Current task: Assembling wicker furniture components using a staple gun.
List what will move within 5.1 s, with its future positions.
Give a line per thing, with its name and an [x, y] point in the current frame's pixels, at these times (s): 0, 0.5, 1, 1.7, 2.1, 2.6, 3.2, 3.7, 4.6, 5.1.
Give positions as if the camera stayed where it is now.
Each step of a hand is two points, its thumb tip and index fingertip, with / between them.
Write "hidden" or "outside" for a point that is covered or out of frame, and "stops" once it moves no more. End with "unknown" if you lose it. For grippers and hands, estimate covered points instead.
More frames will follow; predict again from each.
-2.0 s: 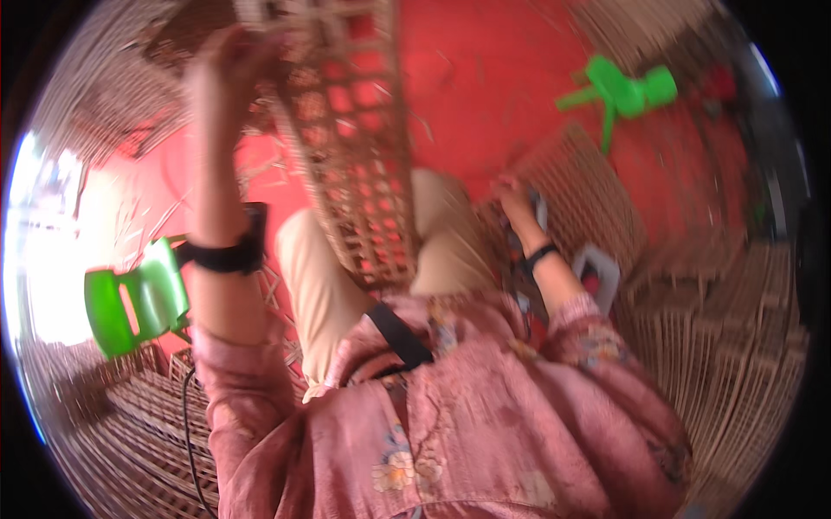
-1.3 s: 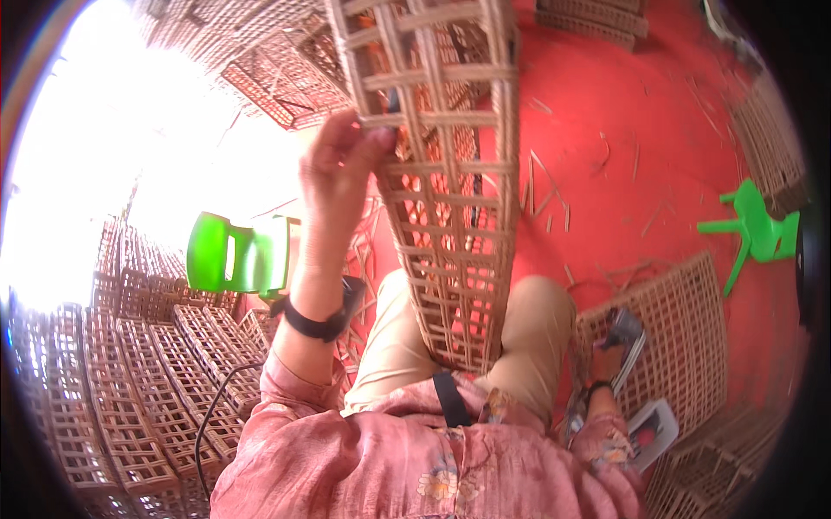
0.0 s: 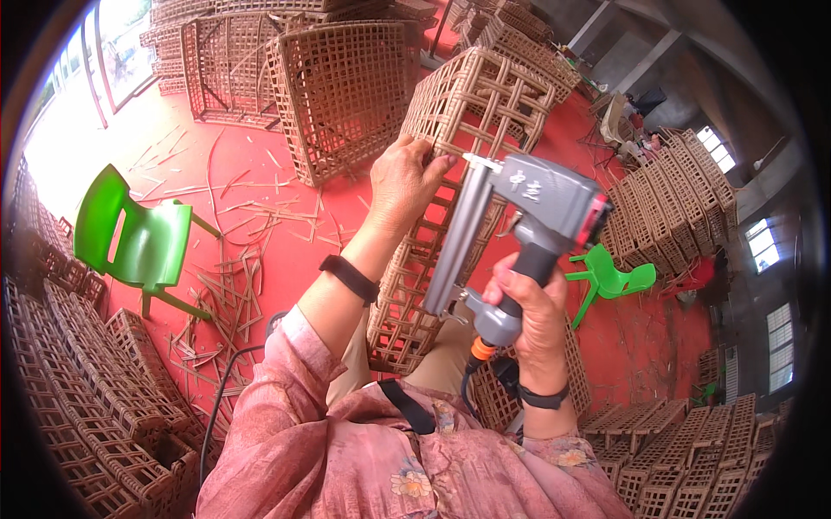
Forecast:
woven wicker frame: [444, 201] [433, 203] [431, 201] [436, 208] [447, 207] [454, 202] [457, 196] [456, 195] [462, 201] [452, 206]
grey pneumatic staple gun: [522, 231] [487, 219] [479, 209] [507, 241] [563, 276] [555, 265] [563, 231] [560, 222] [572, 243] [572, 269]
left hand: [450, 160]/[428, 160] [439, 164]/[426, 152] [439, 163]/[431, 152] [438, 166]/[436, 126] [436, 163]/[452, 137] [439, 162]/[425, 122] [432, 163]/[424, 113] [431, 160]/[430, 112] [500, 145]/[516, 134] [502, 152]/[508, 147]
right hand: [505, 272]/[507, 264] [468, 256]/[476, 251] [457, 242]/[471, 225] [485, 266]/[489, 266] [543, 305]/[540, 300] [529, 278]/[531, 268] [537, 238]/[538, 240] [538, 228]/[539, 217] [547, 253]/[546, 242] [549, 274]/[543, 275]

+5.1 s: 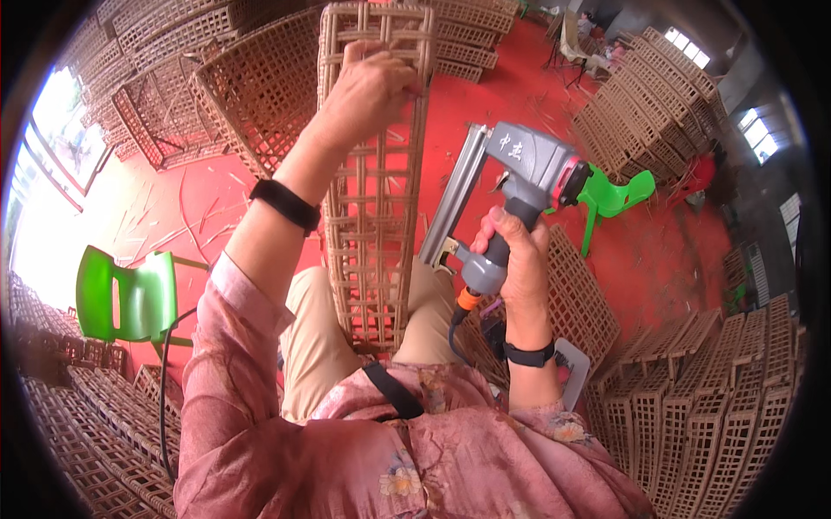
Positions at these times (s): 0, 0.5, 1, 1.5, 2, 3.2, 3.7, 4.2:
woven wicker frame: [374, 169] [370, 199] [378, 194] [376, 185] [378, 170] [375, 154] [374, 151] [374, 142]
grey pneumatic staple gun: [509, 197] [503, 227] [481, 239] [476, 229] [459, 226] [410, 246] [406, 249] [387, 249]
left hand: [408, 95]/[414, 87] [340, 189]/[311, 154] [353, 229]/[331, 217] [348, 173]/[335, 163] [358, 189]/[330, 179] [351, 216]/[342, 205] stops
right hand: [496, 209]/[495, 212] [489, 250]/[495, 210] [472, 261]/[476, 248] [472, 253]/[475, 251] [456, 246]/[458, 246] [401, 270]/[409, 266] [395, 274]/[401, 266] [378, 276]/[385, 272]

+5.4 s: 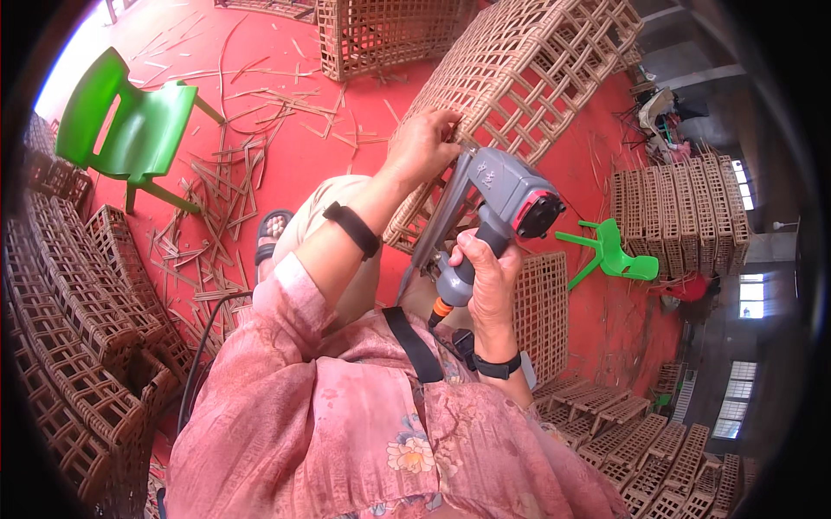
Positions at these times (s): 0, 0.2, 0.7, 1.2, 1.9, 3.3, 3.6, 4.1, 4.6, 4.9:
woven wicker frame: [509, 97] [510, 97] [507, 94] [506, 90] [501, 86] [484, 144] [479, 145] [471, 145] [475, 148] [477, 152]
grey pneumatic staple gun: [491, 214] [492, 214] [491, 206] [492, 201] [491, 200] [526, 262] [525, 265] [548, 282] [546, 275] [530, 269]
left hand: [457, 145]/[453, 123] [456, 145]/[457, 122] [453, 147]/[448, 121] [455, 153]/[450, 131] [453, 151]/[450, 124] [474, 186]/[516, 172] [481, 176]/[509, 175] [478, 181]/[500, 184] [496, 179]/[521, 183] [450, 159]/[437, 104]
right hand: [464, 235]/[470, 233] [466, 232]/[464, 236] [465, 225]/[464, 233] [463, 217]/[468, 221] [468, 213]/[475, 199] [508, 278]/[508, 263] [502, 283]/[503, 268] [528, 297]/[527, 292] [522, 297]/[525, 294] [500, 297]/[503, 294]

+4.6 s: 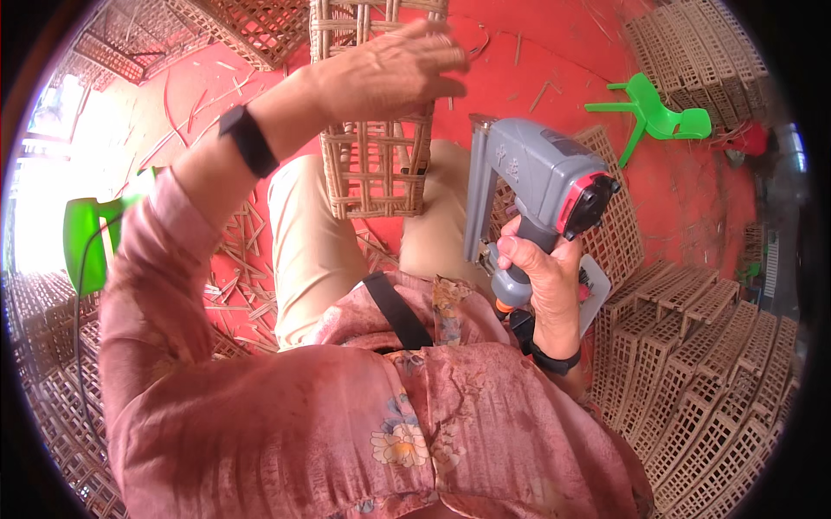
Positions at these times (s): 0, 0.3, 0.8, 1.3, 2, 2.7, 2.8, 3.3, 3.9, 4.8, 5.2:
woven wicker frame: [377, 80] [385, 82] [403, 74] [406, 75] [404, 72] [393, 71] [393, 73] [378, 83] [370, 90] [389, 93] [399, 97]
grey pneumatic staple gun: [532, 195] [508, 194] [490, 194] [492, 191] [487, 187] [496, 188] [523, 189] [541, 195] [542, 215] hidden hidden
left hand: [425, 98]/[457, 87] [360, 107]/[306, 66] [391, 115]/[334, 67] [392, 115]/[345, 68] [390, 110]/[362, 64] [406, 123]/[412, 93] [415, 127]/[417, 98] [427, 138]/[417, 112] [348, 181]/[328, 156] [346, 63]/[347, 63] [349, 141]/[333, 110]
right hand: [502, 238]/[514, 228] [475, 244]/[485, 235] [463, 234]/[471, 228] [461, 230]/[473, 222] [445, 217]/[459, 206] [468, 210]/[482, 194] [493, 207]/[506, 195] [526, 210]/[541, 186] [522, 206]/[539, 199] [426, 69]/[419, 58] [433, 154]/[455, 120]

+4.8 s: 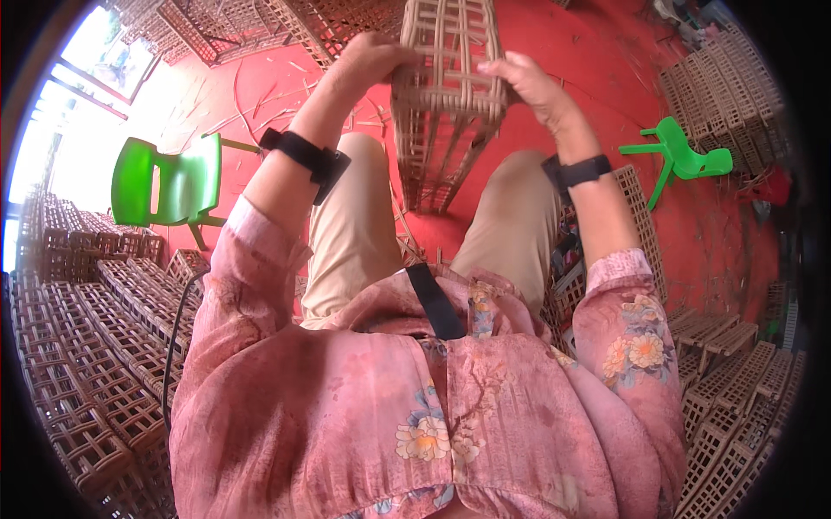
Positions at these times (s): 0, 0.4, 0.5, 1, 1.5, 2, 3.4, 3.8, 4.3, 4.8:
woven wicker frame: [448, 91] [456, 91] [454, 92] [456, 78] [448, 50] [451, 43] [459, 47] [461, 42] [459, 43] [473, 59]
left hand: [417, 60]/[416, 63] [413, 118]/[402, 95] [416, 120]/[401, 95] [415, 101]/[406, 75] outside outside outside outside outside [438, 56]/[404, 34]
right hand: [479, 73]/[473, 69] [480, 141]/[499, 118] [479, 135]/[500, 123] [485, 109]/[503, 93] outside [489, 18]/[501, 19] [503, 26]/[510, 42] [505, 26]/[512, 40] [503, 20]/[517, 35] [496, 78]/[510, 77]

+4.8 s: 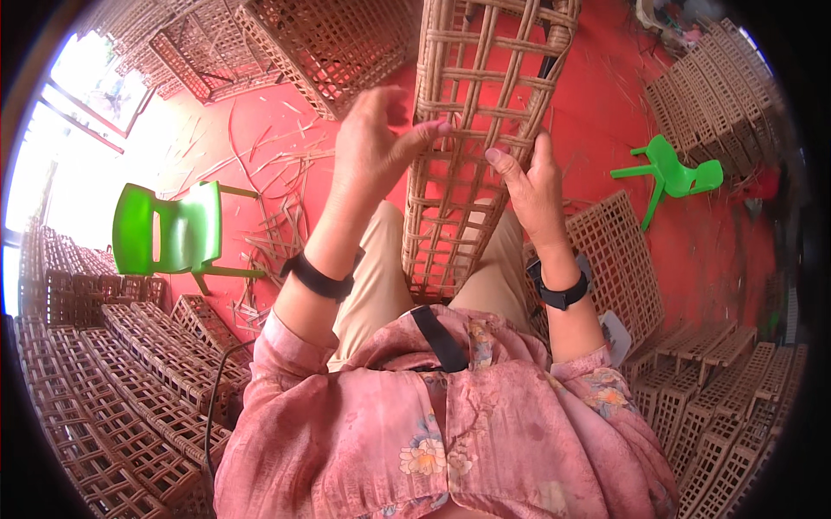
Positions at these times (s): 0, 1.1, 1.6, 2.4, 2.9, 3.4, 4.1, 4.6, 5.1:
woven wicker frame: [474, 123] [449, 115] [452, 100] [460, 105] [458, 104] [466, 103] [464, 105] [458, 109] [465, 119]
grey pneumatic staple gun: hidden [574, 286] [600, 297] [647, 266] [618, 259] [609, 254] [600, 252] [592, 256] [582, 254]
left hand: [439, 123]/[404, 97] [406, 138]/[397, 115] [401, 158]/[391, 131] [416, 92]/[389, 110] [411, 95]/[388, 99] [423, 65]/[398, 68] [421, 91]/[401, 75] [418, 105]/[393, 82] [420, 125]/[405, 126]
right hand: [496, 143]/[509, 139] [554, 284]/[570, 287] [589, 306]/[610, 306] [623, 286]/[630, 280] [590, 289]/[602, 270] [580, 284]/[594, 267] [572, 284]/[584, 270] [564, 289]/[582, 267] [553, 291]/[572, 262]

